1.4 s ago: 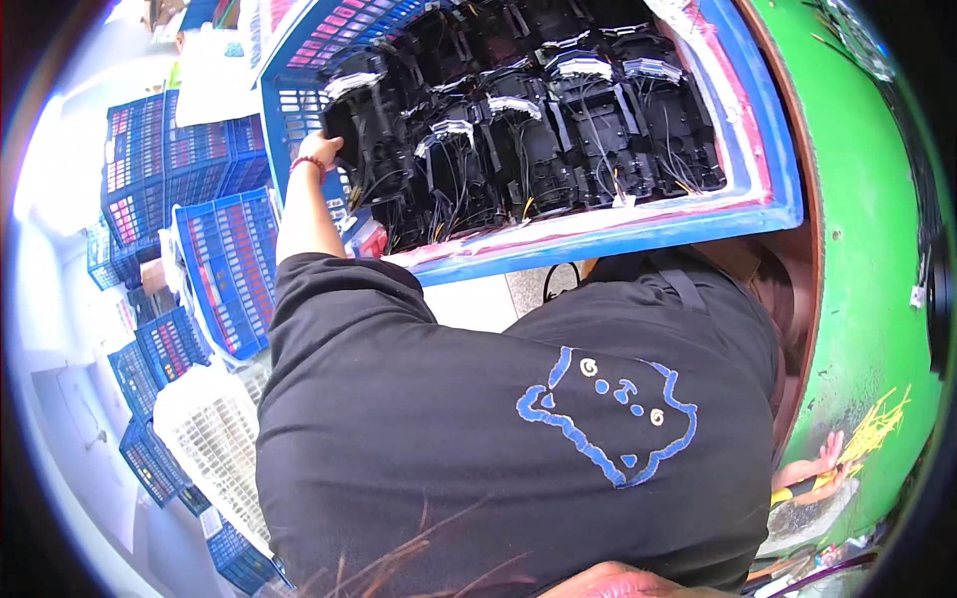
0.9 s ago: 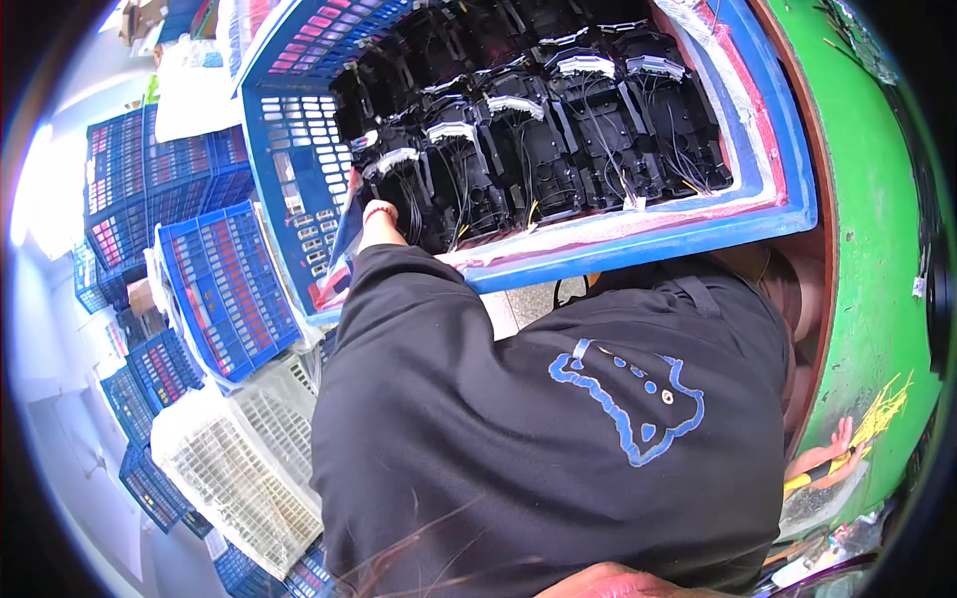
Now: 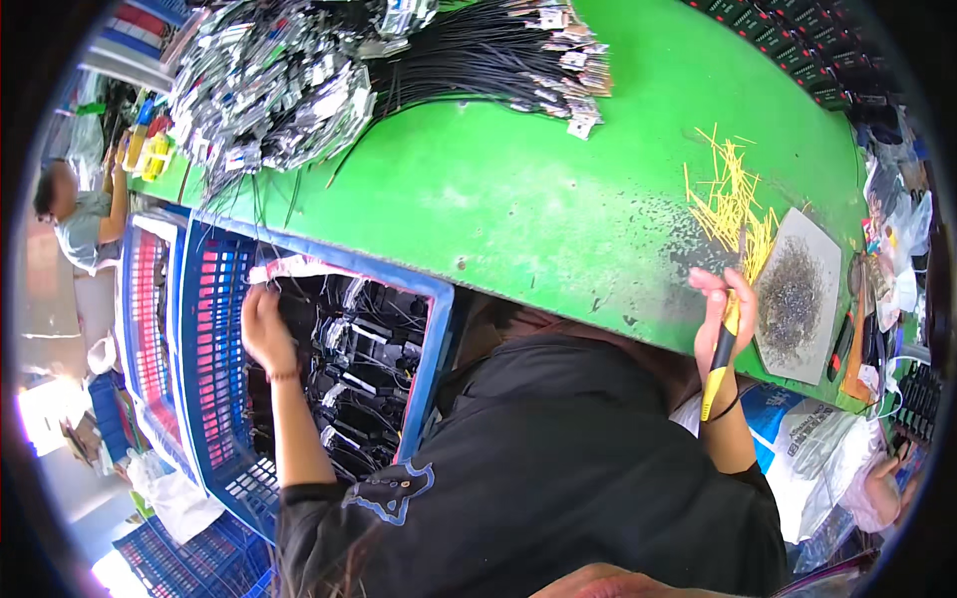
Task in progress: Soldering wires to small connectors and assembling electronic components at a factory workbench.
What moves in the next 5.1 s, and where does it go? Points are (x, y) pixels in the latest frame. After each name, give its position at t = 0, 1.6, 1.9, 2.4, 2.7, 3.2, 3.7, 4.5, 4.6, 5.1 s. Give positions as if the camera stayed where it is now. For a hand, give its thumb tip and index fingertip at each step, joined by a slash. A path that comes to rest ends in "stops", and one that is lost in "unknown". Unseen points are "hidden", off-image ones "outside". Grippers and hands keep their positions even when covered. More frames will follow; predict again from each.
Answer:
yellow and black soldering iron: (725, 338) (722, 310) (723, 312) (730, 296) (696, 243) (693, 274) (700, 296) (736, 297) (755, 312) (746, 313)
small circuit board with black cable: hidden hidden hidden hidden hidden hidden (564, 139) (684, 254) (679, 260) (701, 288)
pair of small circuit boards with black cables: hidden (580, 138) (580, 138) (580, 138) (583, 146) (574, 158) (573, 173) stops
left hand: (272, 304)/(268, 297) (563, 102)/(567, 94) (567, 106)/(560, 103) (568, 104)/(564, 100) (564, 150)/(560, 147) (563, 144)/(570, 126) (562, 147)/(559, 129) (686, 270)/(693, 251) (684, 277)/(691, 256) (588, 260)/(596, 250)
right hand: (716, 292)/(727, 270) (697, 283)/(708, 264) (700, 281)/(710, 262) (699, 257)/(707, 237) (662, 210)/(667, 185) (661, 245)/(667, 222) (672, 267)/(683, 247) (703, 263)/(729, 241) (711, 278)/(739, 254) (711, 289)/(732, 264)

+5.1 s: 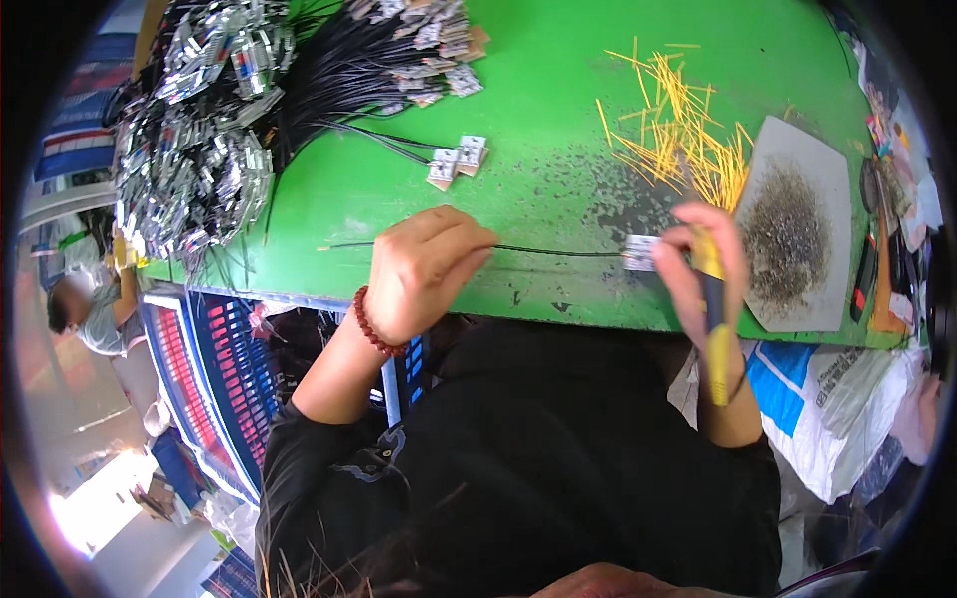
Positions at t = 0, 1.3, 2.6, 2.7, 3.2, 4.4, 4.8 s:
yellow and black soldering iron: (709, 272) (836, 324) (717, 316) (713, 315) (717, 316) (730, 322) (718, 320)
small circuit board with black cable: (640, 253) (617, 229) stops
short yellow wire: hidden hidden hidden hidden hidden (599, 205) (602, 229)
left hand: (486, 255)/(488, 244) (608, 191)/(610, 182) (590, 241)/(591, 239) (591, 241)/(592, 241) (595, 238)/(593, 240) (580, 212)/(576, 208) (583, 248)/(585, 244)
right hand: (657, 249)/(679, 212) (829, 279)/(834, 276) (683, 298)/(697, 282) (679, 297)/(692, 281) (680, 296)/(697, 279) (700, 305)/(717, 289) (686, 308)/(704, 289)

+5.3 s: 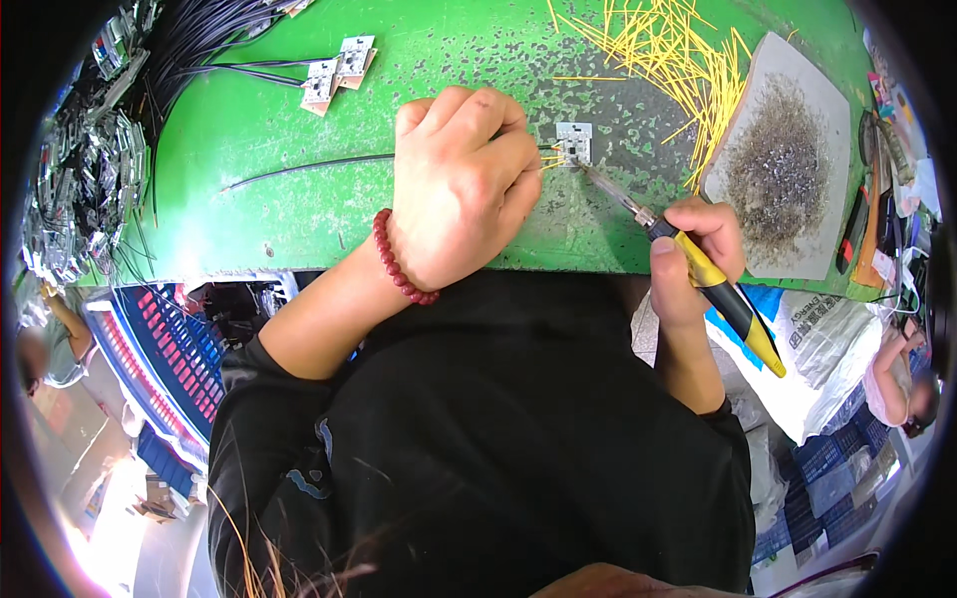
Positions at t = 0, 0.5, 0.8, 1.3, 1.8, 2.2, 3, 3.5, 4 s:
yellow and black soldering iron: (698, 266) (694, 240) (654, 219) (675, 202) (686, 208) (684, 198) (682, 192) (679, 197) (769, 283)
short yellow wire: (549, 147) (541, 151) (536, 153) (527, 158) stops
left hand: (522, 169)/(522, 168) (517, 163)/(513, 164) (543, 176)/(535, 166) (140, 194)/(125, 185) (116, 237)/(113, 234) (137, 205)/(139, 212) (85, 218)/(65, 219) (96, 136)/(49, 185) unknown
right hand: (651, 239)/(673, 216) (653, 217)/(678, 190) (612, 177)/(616, 138) (633, 162)/(641, 112) (649, 158)/(656, 113) (647, 153)/(654, 108) (649, 152)/(650, 108) (646, 150)/(647, 110) (745, 233)/(757, 162)

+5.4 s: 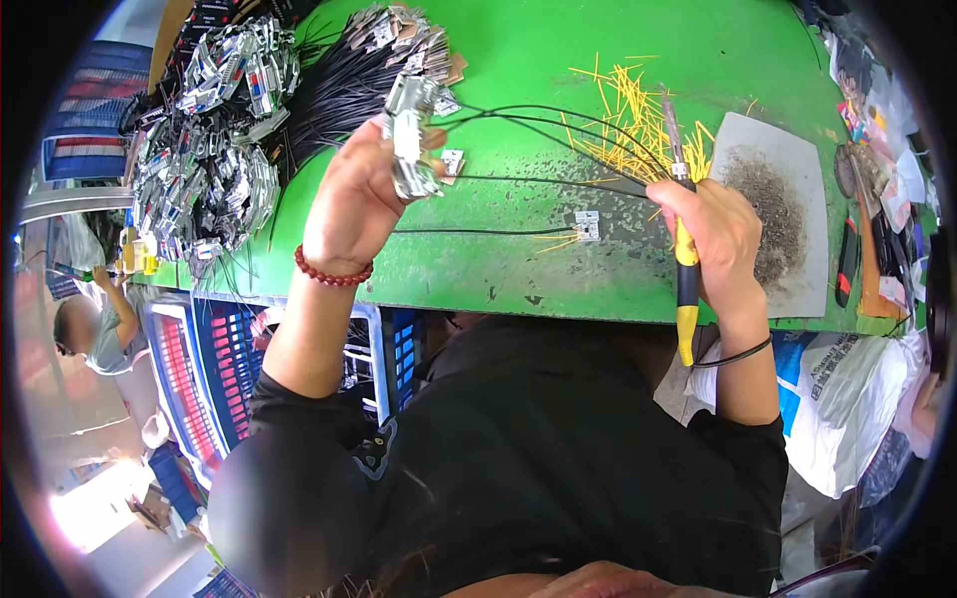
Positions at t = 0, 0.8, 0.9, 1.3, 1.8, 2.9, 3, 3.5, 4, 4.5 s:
yellow and black soldering iron: (685, 239) (685, 262) (681, 261) (678, 262) (675, 265) (676, 262) (675, 260) (685, 261) (695, 225) (696, 189)
pair of small circuit boards with black cables: (449, 164) (365, 66) (358, 47) outside outside outside outside stops
silver component with black wires: (413, 138) (498, 163) (494, 162) (493, 159) (493, 165) (486, 160) (485, 159) (494, 158) (495, 146) (405, 156)
bundle of black cables with circuit boards: (356, 82) (356, 82) (356, 82) (356, 82) (356, 82) (373, 125) (369, 126) (369, 107) (378, 83) (378, 83)
left hand: (385, 139)/(417, 112) (348, 117)/(348, 111) (335, 110)/(337, 104) outside (372, 1)/outside outside (358, 7)/outside (419, 162)/(387, 89) (513, 149)/(511, 88) (545, 140)/(541, 130)
right hand: (674, 216)/(658, 193) (667, 225)/(669, 211) (666, 225)/(664, 211) (663, 227)/(661, 210) (656, 235)/(653, 219) (659, 228)/(657, 208) (663, 227)/(660, 210) (668, 226)/(667, 212) (668, 190)/(655, 164) (656, 158)/(634, 119)

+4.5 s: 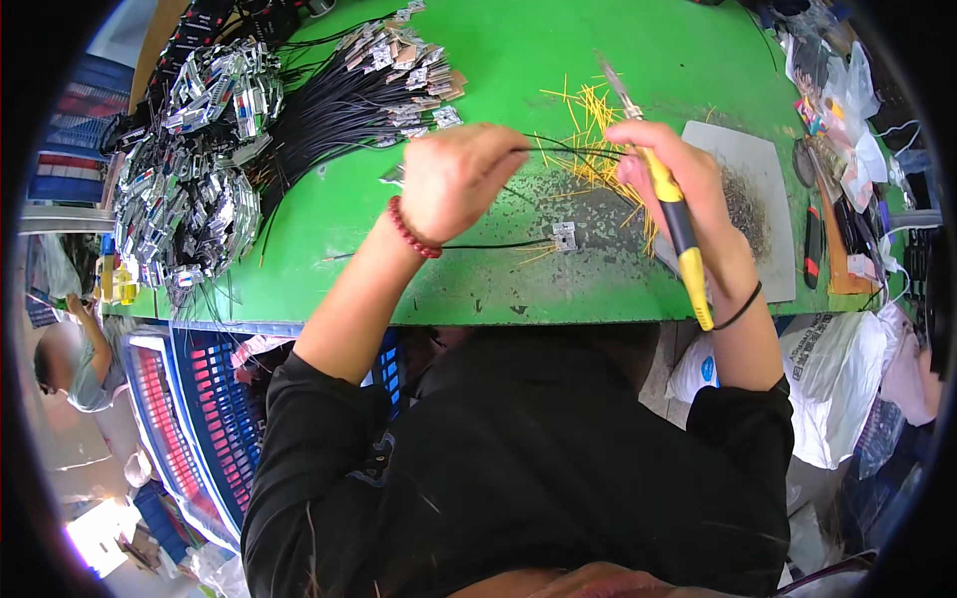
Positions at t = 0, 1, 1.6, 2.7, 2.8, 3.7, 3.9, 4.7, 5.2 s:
yellow and black soldering iron: (665, 191) (646, 234) (658, 235) (651, 239) (653, 236) (673, 227) (668, 245) (635, 246) (644, 256)
silver component with black wires: (396, 175) (383, 182) (388, 177) (373, 181) (367, 183) (374, 179) (377, 176) stops
left hand: (524, 157)/(521, 148) (575, 216)/(573, 208) (567, 224)/(570, 214) (519, 160)/(523, 160) (487, 130)/(496, 133) (570, 228)/(568, 225) (571, 230)/(565, 228) stops
right hand: (627, 167)/(607, 134) (599, 212)/(609, 184) (613, 212)/(634, 179) (601, 222)/(629, 183) (605, 221)/(632, 183) (637, 191)/(637, 165) (636, 216)/(644, 203) (588, 233)/(609, 204) (595, 243)/(622, 212)

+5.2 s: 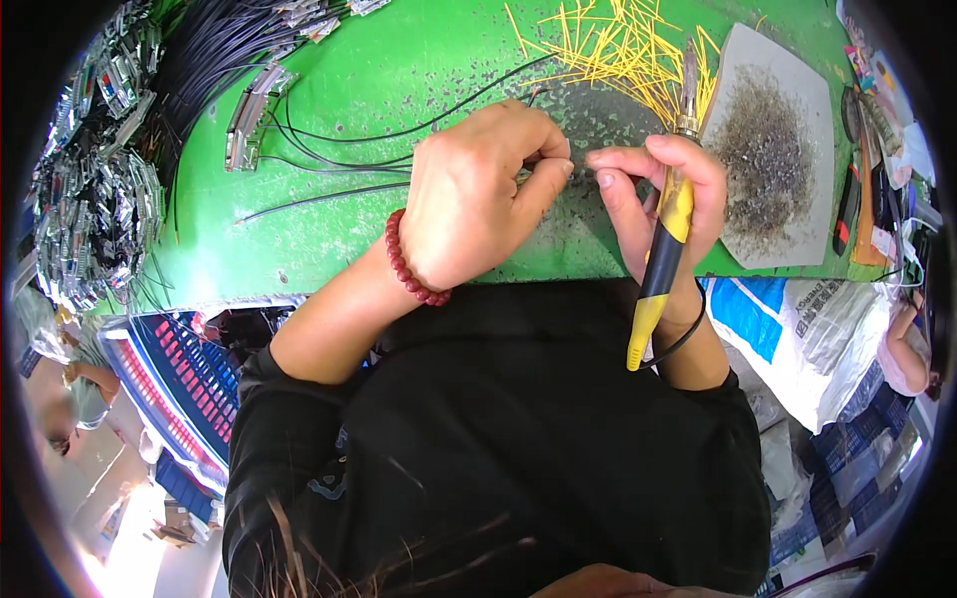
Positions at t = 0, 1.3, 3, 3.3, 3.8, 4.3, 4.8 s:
yellow and black soldering iron: (674, 209) (818, 290) (705, 248) stops
small circuit board with black cable: (553, 157) (553, 157) (566, 153) stops
right hand: (598, 174)/(648, 139) (821, 254)/(807, 212) (660, 222)/(677, 209) (654, 216)/(671, 199) (673, 217)/(687, 206) (660, 210)/(677, 199) (668, 215)/(685, 200)

